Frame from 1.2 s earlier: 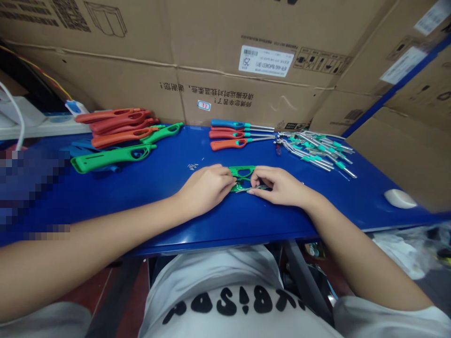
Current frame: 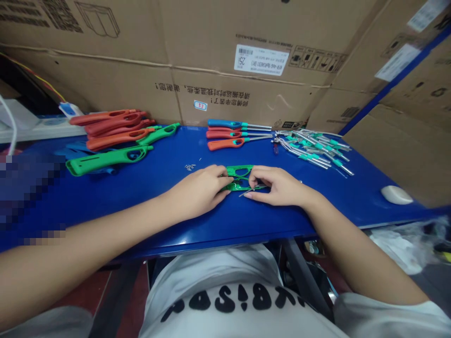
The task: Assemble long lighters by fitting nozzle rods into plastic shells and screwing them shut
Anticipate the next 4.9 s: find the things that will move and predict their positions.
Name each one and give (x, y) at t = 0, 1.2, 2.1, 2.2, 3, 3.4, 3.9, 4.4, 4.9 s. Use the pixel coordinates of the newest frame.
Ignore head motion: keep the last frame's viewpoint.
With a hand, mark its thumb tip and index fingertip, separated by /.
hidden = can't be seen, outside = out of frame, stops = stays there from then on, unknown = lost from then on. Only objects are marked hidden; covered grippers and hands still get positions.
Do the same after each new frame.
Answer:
metal nozzle rod with teal collar: hidden (296, 181) hidden hidden (288, 174) (285, 175) (274, 179) (277, 180) (277, 183)
left hand: (229, 190)/(233, 184) (231, 193)/(231, 188) (229, 192)/(240, 190) (230, 192)/(239, 191) (227, 193)/(239, 192) (228, 193)/(241, 192) (227, 192)/(241, 190) (228, 193)/(240, 191) (235, 194)/(238, 192)
right hand: (247, 195)/(255, 190) (243, 183)/(246, 185) (260, 197)/(260, 197) (257, 194)/(260, 196) (253, 193)/(248, 191) (251, 193)/(242, 191) (310, 149)/(306, 145) (298, 148)/(292, 145) (273, 166)/(272, 168)

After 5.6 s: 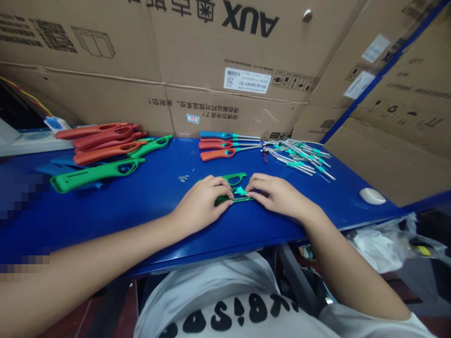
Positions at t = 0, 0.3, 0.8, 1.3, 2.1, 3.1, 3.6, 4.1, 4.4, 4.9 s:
metal nozzle rod with teal collar: hidden hidden hidden hidden (285, 195) (285, 194) (285, 193) (277, 191) stops
teal plastic trigger: (240, 192) (239, 193) (238, 196) (238, 198) stops
left hand: (231, 200)/(233, 201) (232, 204)/(231, 206) (232, 205)/(230, 207) (232, 208)/(233, 206) (233, 209)/(231, 197) (234, 209)/(232, 199) (234, 209)/(231, 199) (233, 207)/(240, 195) (229, 209)/(238, 198) (228, 207)/(238, 199)
right hand: (248, 195)/(246, 196) (248, 193)/(246, 197) (246, 196)/(244, 200) (246, 200)/(246, 202) (248, 201)/(244, 203) (249, 201)/(242, 205) (252, 201)/(242, 205) (248, 205)/(239, 197) (250, 205)/(245, 199) (251, 204)/(247, 199)

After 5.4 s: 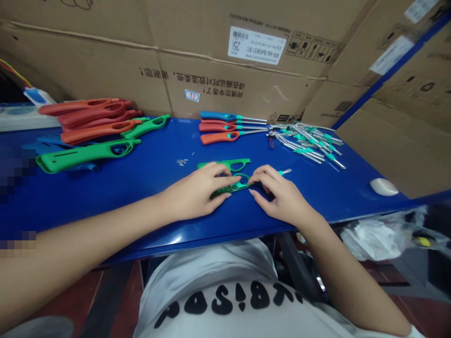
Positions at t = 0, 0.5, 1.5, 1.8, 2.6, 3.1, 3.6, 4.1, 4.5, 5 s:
green lighter shell half (base): (229, 188) (229, 189) (233, 186) (232, 186) (234, 184) (228, 182) (229, 173) stops
metal nozzle rod with teal collar: (281, 174) (281, 176) (291, 175) (285, 177) (275, 178) (275, 178) (281, 172) (288, 166) stops
teal plastic trigger: (240, 185) (239, 185) (239, 184) (239, 183) (238, 180) (237, 179) (237, 176) (237, 173) stops
small piezo igniter with wire: hidden hidden hidden hidden hidden (287, 129) (222, 159) (219, 158) (227, 170) (225, 167)
left hand: (229, 193)/(242, 181) (231, 194)/(241, 180) (230, 193)/(228, 187) (229, 193)/(231, 187) (228, 191)/(235, 186) (227, 184)/(235, 174) (230, 172)/(230, 169) (221, 160)/(222, 171) (227, 166)/(219, 179) (226, 167)/(224, 172)
right hand: (254, 192)/(249, 186) (244, 194)/(236, 187) (254, 190)/(253, 188) (251, 200)/(241, 185) (311, 144)/(306, 141) (284, 134)/(285, 131) (228, 177)/(231, 168) (236, 187)/(238, 185) (235, 178)/(240, 172) (237, 168)/(237, 172)

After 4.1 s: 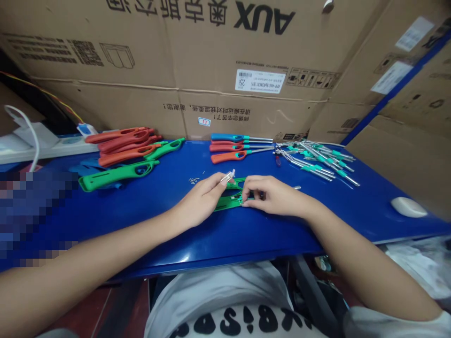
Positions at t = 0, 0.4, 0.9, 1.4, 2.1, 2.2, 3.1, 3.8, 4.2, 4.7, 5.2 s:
green lighter shell half (base): (227, 202) (227, 202) (227, 202) (227, 202) (227, 202) (227, 202) (227, 202) (227, 202) (227, 202) (227, 202) (232, 194)
small piezo igniter with wire: (228, 177) (235, 188) (234, 185) (234, 185) (235, 185) (235, 185) (235, 186) (234, 187) stops
left hand: (229, 180)/(230, 190) (235, 185)/(227, 197) (234, 186)/(233, 190) (234, 186)/(233, 190) (235, 187)/(233, 191) (235, 187)/(233, 191) (235, 189)/(233, 191) (233, 190)/(231, 191) (234, 190)/(233, 192) (235, 190)/(232, 190) (228, 191)/(227, 188)
right hand: (244, 205)/(246, 203) (243, 196)/(248, 191) (244, 187)/(244, 190) (245, 183)/(244, 187) (245, 183)/(245, 186) (244, 183)/(244, 186) (243, 183)/(243, 185) (238, 184)/(242, 188) (239, 186)/(246, 191) (239, 183)/(244, 187) (247, 168)/(247, 177)

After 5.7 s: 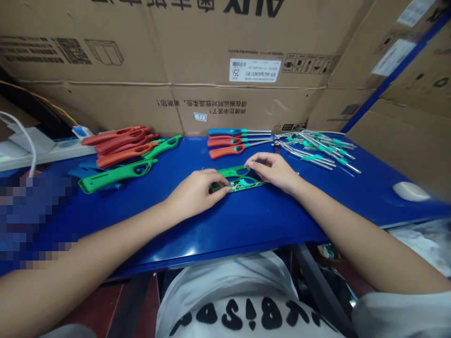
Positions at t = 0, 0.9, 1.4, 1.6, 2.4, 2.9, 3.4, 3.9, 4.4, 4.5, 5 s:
green lighter shell half (cover): (230, 172) (230, 172) (230, 172) (230, 172) (230, 172) (230, 172) (236, 167) (233, 178) (233, 185) stops
left hand: (229, 190)/(230, 189) (229, 189)/(230, 189) (231, 191)/(230, 187) (233, 193)/(237, 183) (232, 193)/(244, 188) (229, 190)/(243, 187) (230, 184)/(238, 171) (223, 186)/(229, 173) (222, 193)/(225, 183) stops
right hand: (244, 163)/(246, 168) (236, 183)/(237, 177) (241, 175)/(241, 173) (253, 180)/(254, 179) (253, 182)/(253, 182) (258, 181)/(254, 177) (251, 169)/(253, 168) (247, 182)/(242, 169) (244, 192)/(239, 180) (244, 194)/(239, 181) (246, 189)/(237, 180)

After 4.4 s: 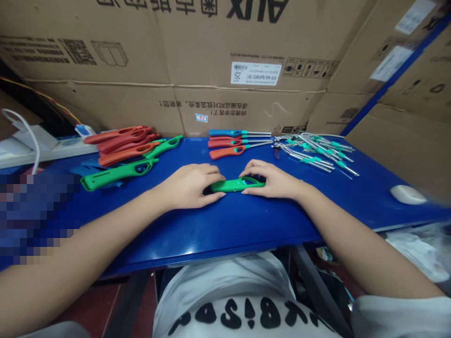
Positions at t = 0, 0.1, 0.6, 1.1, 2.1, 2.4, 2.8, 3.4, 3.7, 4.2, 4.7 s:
green lighter shell half (base): (233, 190) (234, 190) (234, 187) (232, 177) (222, 171) (226, 181) (225, 182) (234, 184) stops
green lighter shell half (cover): (233, 185) (233, 185) (233, 183) (232, 173) (222, 168) (225, 177) (224, 178) (234, 181) stops
metal nozzle rod with teal collar: hidden hidden hidden hidden (258, 165) (251, 177) (291, 166) (259, 177) (269, 174) (274, 172) (262, 178)
small red-handled screwdriver: (276, 153) (276, 153) (276, 153) (276, 153) (276, 153) (276, 153) (276, 153) (276, 153) (277, 146) (279, 137) (208, 146)
left hand: (222, 193)/(225, 184) (222, 192)/(225, 184) (224, 190)/(223, 185) (228, 177)/(219, 181) (219, 176)/(220, 171) (226, 184)/(226, 179) (228, 185)/(224, 189) (235, 190)/(238, 180) (230, 194)/(236, 182) (217, 193)/(220, 186) (223, 194)/(230, 187)
right hand: (244, 193)/(239, 181) (244, 194)/(239, 181) (246, 190)/(237, 181) (245, 181)/(239, 173) (265, 166)/(262, 165) (247, 180)/(246, 180) (251, 177)/(250, 180) (253, 180)/(254, 181) (274, 164)/(266, 157) (283, 133)/(280, 136) (204, 139)/(211, 152)

